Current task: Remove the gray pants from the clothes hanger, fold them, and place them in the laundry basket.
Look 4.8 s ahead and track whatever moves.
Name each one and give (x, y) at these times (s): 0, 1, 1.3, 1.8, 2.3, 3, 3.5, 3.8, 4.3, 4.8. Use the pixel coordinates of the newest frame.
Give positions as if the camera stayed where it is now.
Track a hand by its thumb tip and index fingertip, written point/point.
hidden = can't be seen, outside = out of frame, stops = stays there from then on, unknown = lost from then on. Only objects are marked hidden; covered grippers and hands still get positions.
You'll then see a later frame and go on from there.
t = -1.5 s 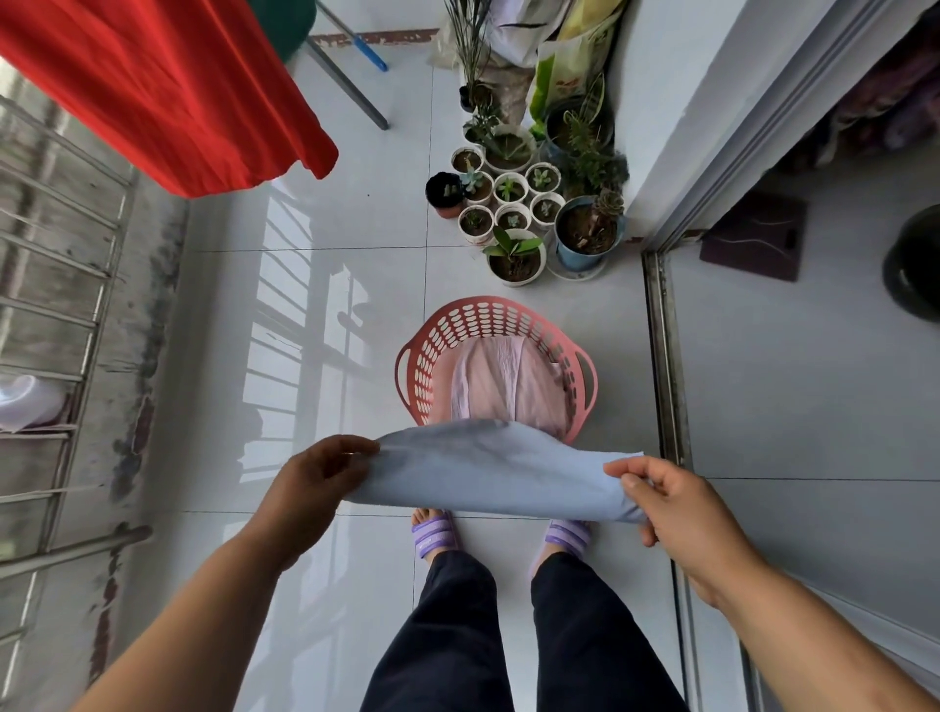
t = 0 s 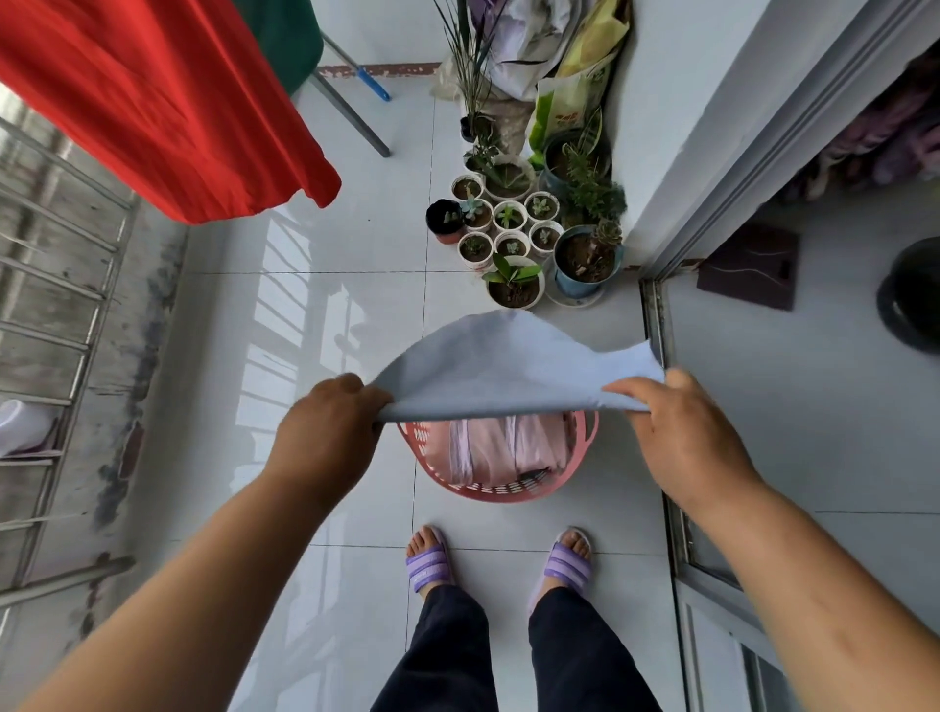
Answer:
light gray-blue pants: (507, 374) (491, 447) (495, 379) (495, 345) (499, 393) (495, 334) (487, 438) (492, 450) (489, 425) (488, 409)
left hand: (379, 421)/(383, 413) (408, 476)/(405, 476) (376, 367)/(380, 378) (380, 358)/(387, 351) (402, 400)/(410, 402) (386, 363)/(389, 351) (408, 511)/(416, 510) (414, 541)/(426, 527) (423, 455)/(420, 459) (427, 372)/(422, 379)
right hand: (628, 405)/(607, 389) (630, 503)/(598, 485) (630, 364)/(609, 352) (640, 348)/(614, 324) (628, 403)/(594, 374) (623, 339)/(596, 321) (611, 510)/(579, 489) (603, 529)/(579, 520) (577, 447)/(568, 452) (568, 374)/(563, 368)

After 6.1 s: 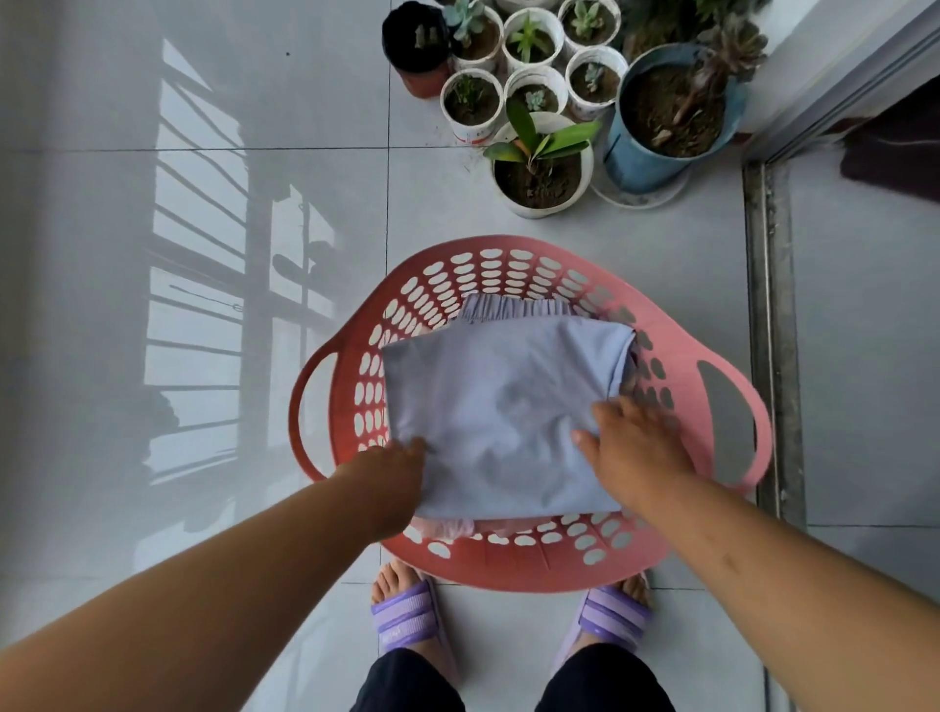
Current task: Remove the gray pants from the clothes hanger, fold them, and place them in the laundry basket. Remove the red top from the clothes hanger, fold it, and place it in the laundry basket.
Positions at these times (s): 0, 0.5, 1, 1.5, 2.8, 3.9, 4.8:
left hand: (412, 489)/(421, 429) (405, 499)/(400, 452) (436, 484)/(424, 392) unknown
right hand: (578, 432)/(597, 405) (593, 385)/(609, 385) (654, 465)/(640, 444) unknown

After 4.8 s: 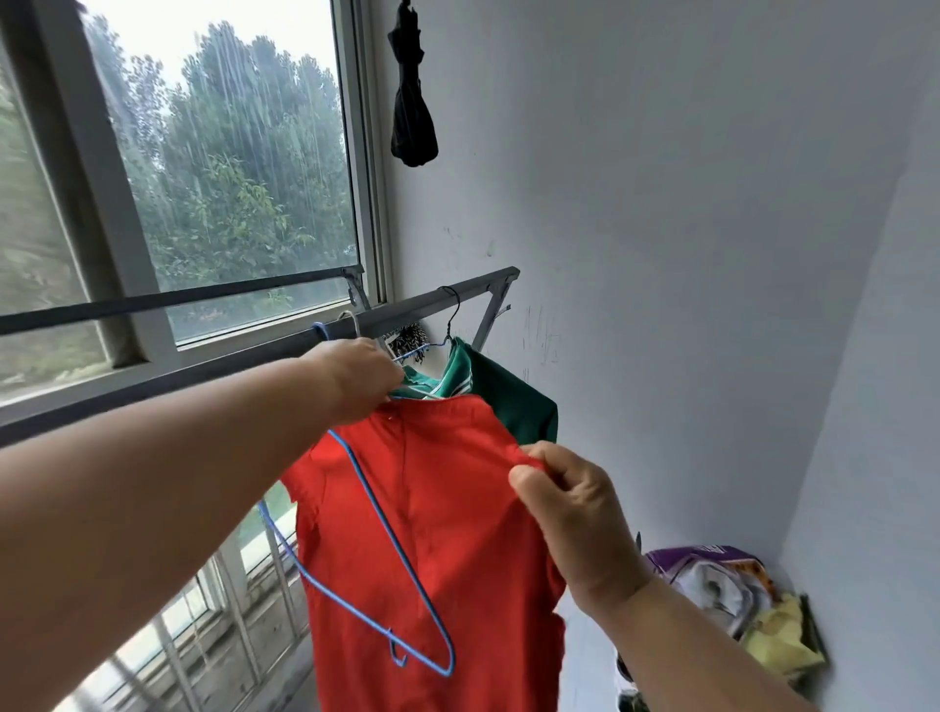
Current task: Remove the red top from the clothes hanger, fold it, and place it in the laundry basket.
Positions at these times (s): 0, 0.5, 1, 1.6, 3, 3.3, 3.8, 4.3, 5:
red top: (429, 551) (433, 550) (447, 557) (453, 546) (463, 534) (456, 531) (443, 531) (441, 538) (451, 533)
white clothes hanger: (399, 385) (420, 398) (405, 409) (373, 400) (285, 378) stops
left hand: (387, 382)/(389, 388) (388, 380)/(389, 390) (384, 378)/(387, 392) (412, 390)/(398, 397) (398, 410)/(393, 409) (419, 412)/(410, 430) (401, 429)/(403, 439) (400, 432)/(400, 441) (409, 421)/(406, 427)
right hand: (512, 472)/(517, 498) (510, 472)/(509, 487) (506, 497)/(513, 526) (486, 424)/(494, 420) (477, 416)/(483, 419) (465, 427)/(457, 426) (408, 409)/(427, 449) (401, 404)/(412, 436) (409, 407)/(412, 425)

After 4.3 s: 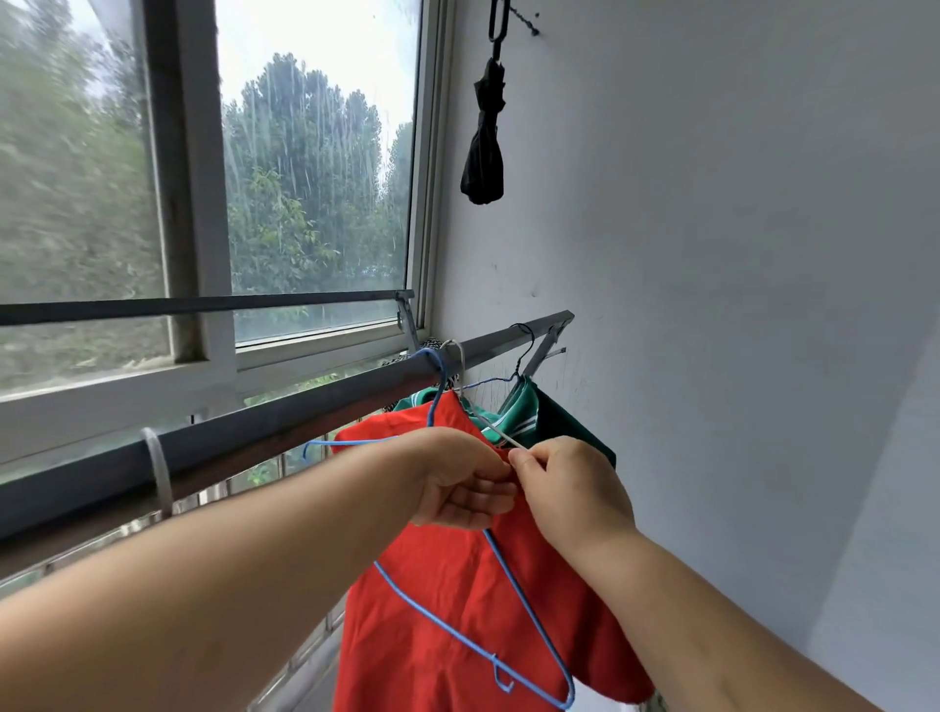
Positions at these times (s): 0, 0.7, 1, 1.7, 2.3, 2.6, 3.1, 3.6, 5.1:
red top: (470, 580) (485, 574) (476, 575) (471, 570) (474, 570) (477, 566) (495, 550) (502, 551) (506, 543)
left hand: (507, 470)/(512, 480) (518, 459)/(519, 466) (511, 471)/(506, 471) (514, 471)/(516, 472) (512, 472)/(502, 469) (519, 463)/(512, 466) (503, 399)/(503, 415) (512, 406)/(511, 424) (559, 370)/(549, 374)
right hand: (513, 441)/(517, 476) (522, 446)/(519, 464) (518, 450)/(520, 472) (532, 433)/(536, 471) (505, 428)/(515, 451) (514, 428)/(520, 461) (542, 432)/(528, 439) (557, 406)/(543, 429) (515, 499)/(517, 512)

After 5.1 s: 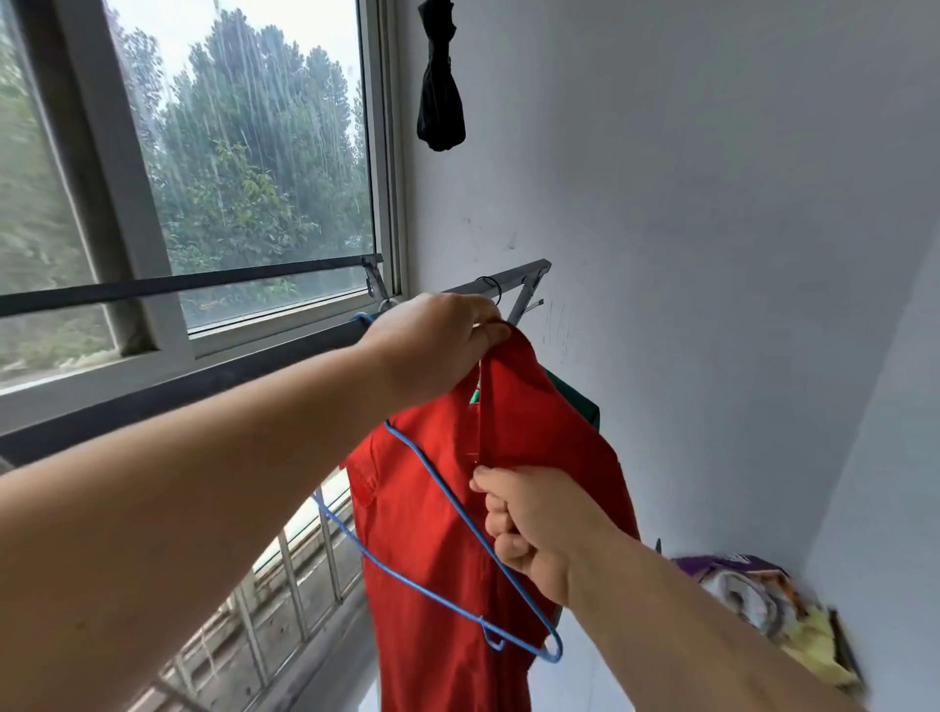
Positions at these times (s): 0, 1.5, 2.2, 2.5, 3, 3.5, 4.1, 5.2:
red top: (463, 521) (427, 548) (412, 562) (442, 578) (492, 604) (504, 610) (519, 625) (650, 707)
white clothes hanger: (351, 335) (351, 335) (460, 418) (479, 367) (494, 325) (480, 352) (466, 333) (445, 413)
left hand: (510, 322)/(502, 329) (406, 430)/(391, 410) (454, 449)/(413, 471) (533, 349)/(552, 364) (559, 279)/(592, 295) (538, 246)/(577, 259) (496, 192)/(533, 194) (578, 432)/(566, 458)
right hand: (473, 471)/(474, 485) (533, 500)/(534, 500) (512, 511)/(515, 492) (509, 522)/(517, 527) (544, 529)/(553, 534) (571, 528)/(570, 534) (589, 495)/(568, 519) (704, 522)/(657, 585)

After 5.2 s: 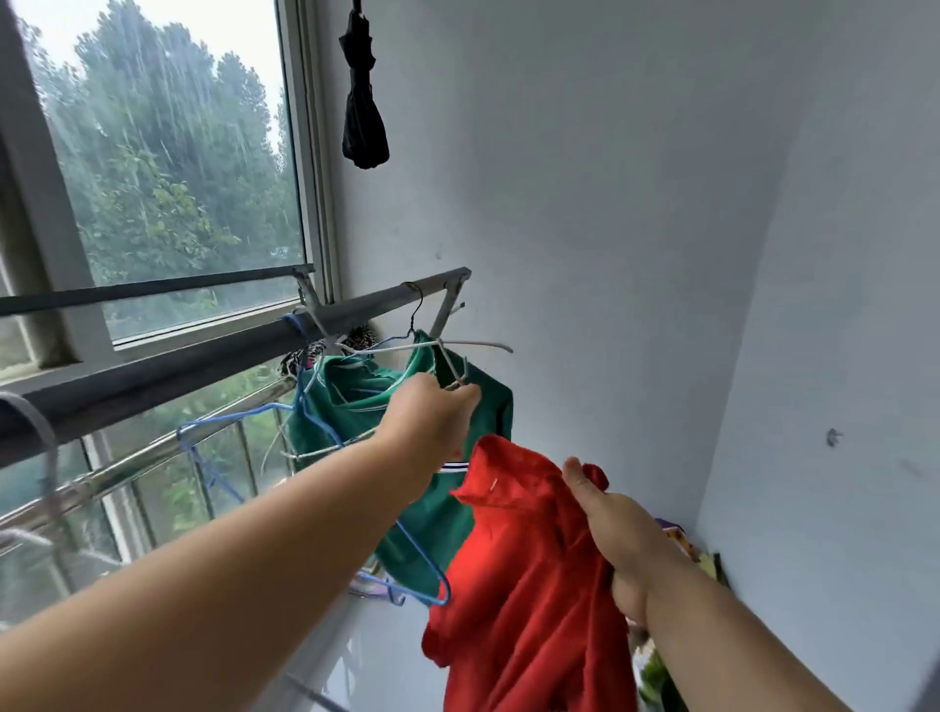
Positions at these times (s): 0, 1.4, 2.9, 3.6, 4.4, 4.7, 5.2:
red top: (532, 580) outside outside outside outside outside outside
left hand: (473, 388)/(466, 408) outside outside outside outside outside outside
right hand: (561, 444)/(542, 503) outside outside outside outside outside outside

